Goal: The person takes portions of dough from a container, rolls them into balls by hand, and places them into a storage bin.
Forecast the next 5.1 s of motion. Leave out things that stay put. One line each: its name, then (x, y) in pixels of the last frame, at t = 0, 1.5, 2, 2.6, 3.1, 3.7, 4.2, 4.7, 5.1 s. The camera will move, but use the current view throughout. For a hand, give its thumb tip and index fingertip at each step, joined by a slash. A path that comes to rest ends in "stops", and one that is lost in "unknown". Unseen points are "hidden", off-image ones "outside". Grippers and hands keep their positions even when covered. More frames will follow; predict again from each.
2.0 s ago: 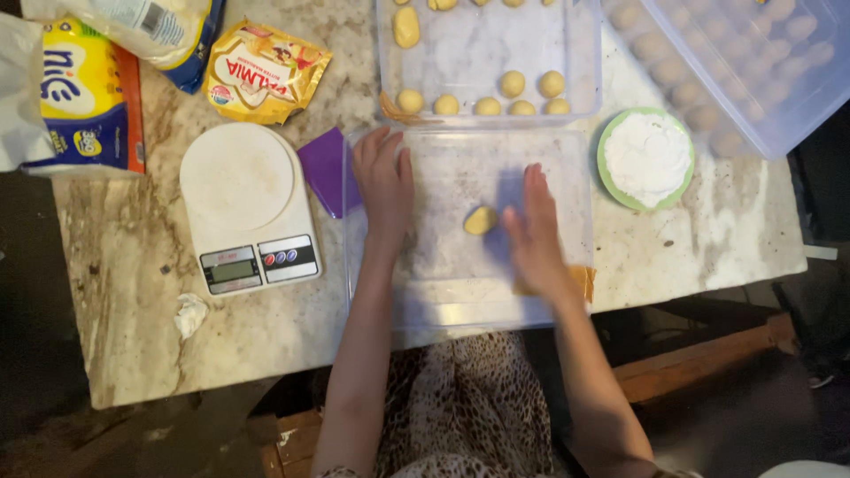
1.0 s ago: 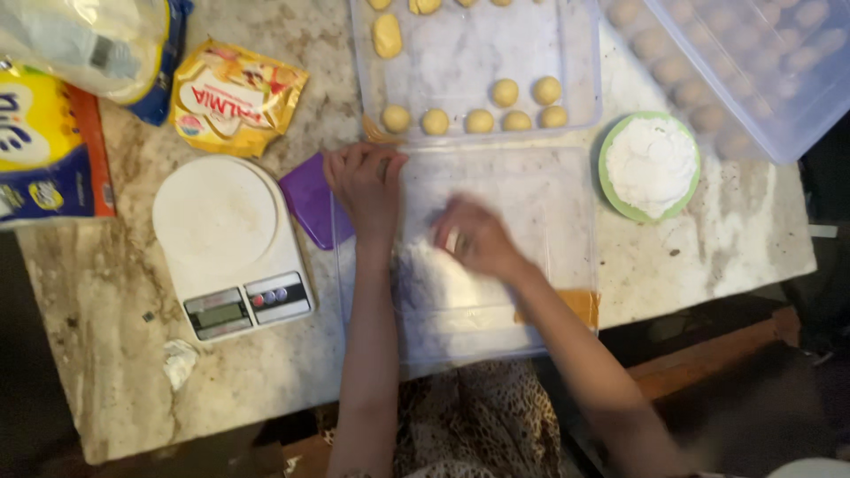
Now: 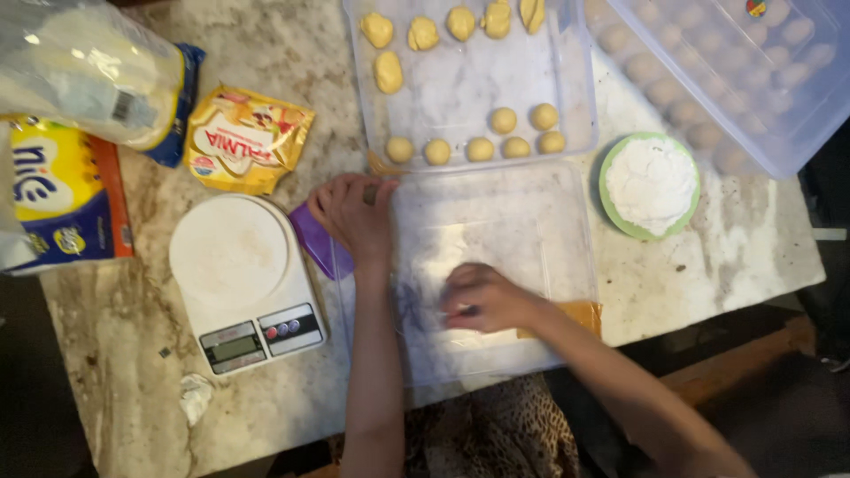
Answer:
yellow dough ball: (465, 301) (446, 298) (470, 249) (473, 250) (478, 288) (462, 306) (466, 248) (484, 276) (458, 281)
right hand: (441, 325)/(447, 318) (422, 313)/(430, 312) (442, 252)/(443, 250) (441, 255)/(449, 253) (460, 303)/(449, 302) (437, 324)/(446, 317) (448, 252)/(446, 252) (465, 285)/(457, 286) (421, 298)/(429, 265)

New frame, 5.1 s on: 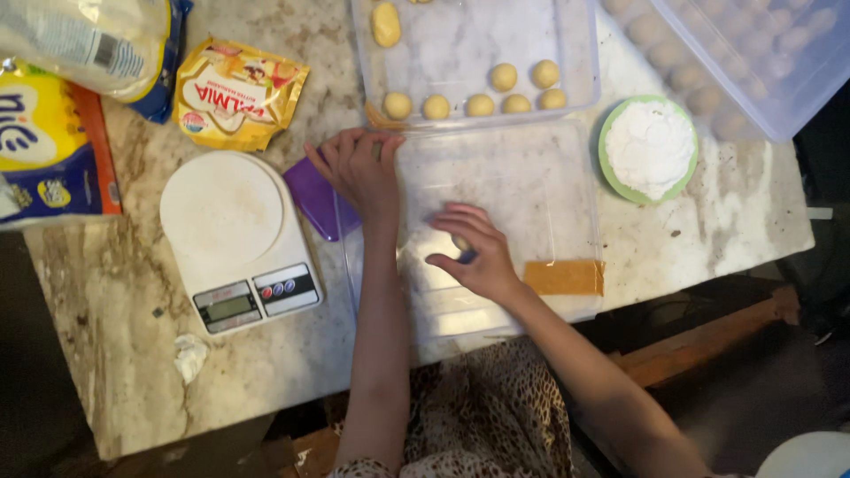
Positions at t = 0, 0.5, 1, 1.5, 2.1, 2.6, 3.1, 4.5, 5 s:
yellow dough ball: (461, 240) (488, 258) (491, 317) (531, 373) (533, 401) (520, 378) (525, 375) (607, 231) (637, 124)
left hand: (407, 137)/(387, 143) (431, 201)/(431, 197) (497, 317)/(479, 276) (537, 362)/(520, 299) (516, 364)/(514, 326) (538, 382)/(512, 319) (513, 354)/(514, 305) (525, 316)/(468, 249) (384, 334)/(369, 330)
right hand: (423, 258)/(431, 224) (473, 268)/(492, 242) (497, 312)/(502, 298) (543, 359)/(541, 348) (546, 377)/(548, 363) (567, 382)/(554, 352) (543, 363)/(538, 352) (594, 229)/(631, 214) (635, 129)/(636, 114)

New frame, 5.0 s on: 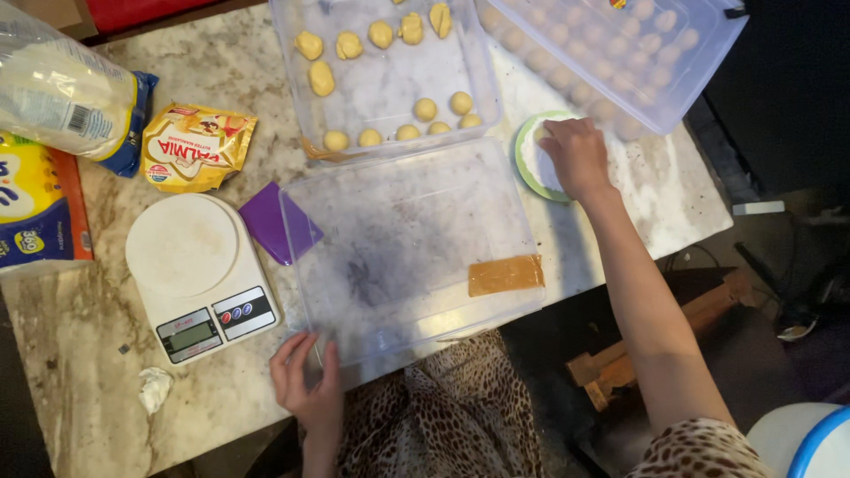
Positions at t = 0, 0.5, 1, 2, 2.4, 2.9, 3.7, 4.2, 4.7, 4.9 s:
yellow dough ball: (542, 135) (480, 81) (395, 107) hidden hidden (397, 113) stops
yellow dough portion: (321, 78) (321, 78) (321, 78) (321, 78) (323, 87) (407, 235) (396, 278) (390, 223) (423, 244) (396, 270)
left hand: (329, 340)/(312, 336) (303, 348)/(295, 341) (301, 352)/(294, 345) (298, 353)/(293, 346) (296, 354)/(290, 347) (286, 296)/(285, 294) (340, 170)/(326, 179) stops
right hand: (545, 141)/(544, 129) (485, 80)/(482, 57) (399, 113)/(390, 98) (339, 80)/(327, 87) (326, 95)/(323, 75) (410, 249)/(401, 238) (379, 288)/(386, 288) (389, 238)/(380, 228) (413, 255)/(415, 258) (371, 288)/(381, 288)

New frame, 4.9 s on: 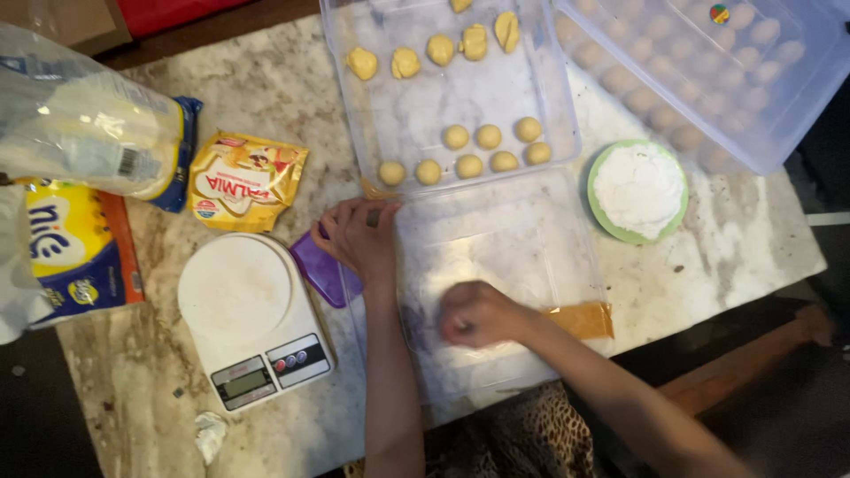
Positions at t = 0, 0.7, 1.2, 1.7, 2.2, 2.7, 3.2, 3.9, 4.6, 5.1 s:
yellow dough portion: (464, 321) (490, 301) (453, 301) (486, 263) (484, 313) (456, 274) (494, 277) (455, 262) (470, 302) (469, 295)
left hand: (401, 204)/(384, 210) (405, 201)/(386, 209) (403, 201)/(383, 210) (405, 200)/(368, 206) stops
right hand: (437, 340)/(446, 338) (479, 312)/(465, 313) (432, 315)/(432, 313) (460, 270)/(465, 264) (458, 326)/(458, 327) (439, 285)/(434, 279) (484, 290)/(474, 284) (439, 268)/(437, 266) (447, 316)/(443, 315) (431, 310)/(448, 269)

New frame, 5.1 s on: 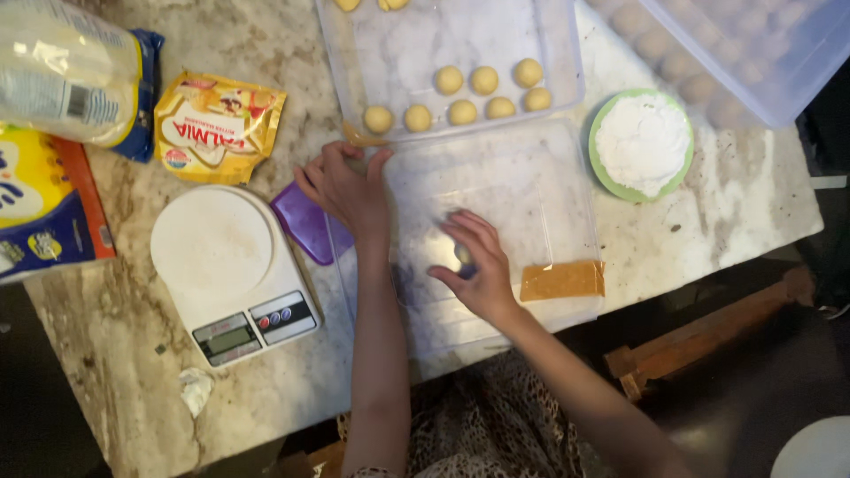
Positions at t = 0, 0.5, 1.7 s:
yellow dough portion: (464, 252) (477, 269) (504, 353)
left hand: (396, 152)/(354, 156) (401, 197)/(375, 188) (514, 359)/(496, 305)
right hand: (423, 267)/(442, 225) (461, 285)/(480, 259) (528, 386)/(523, 364)

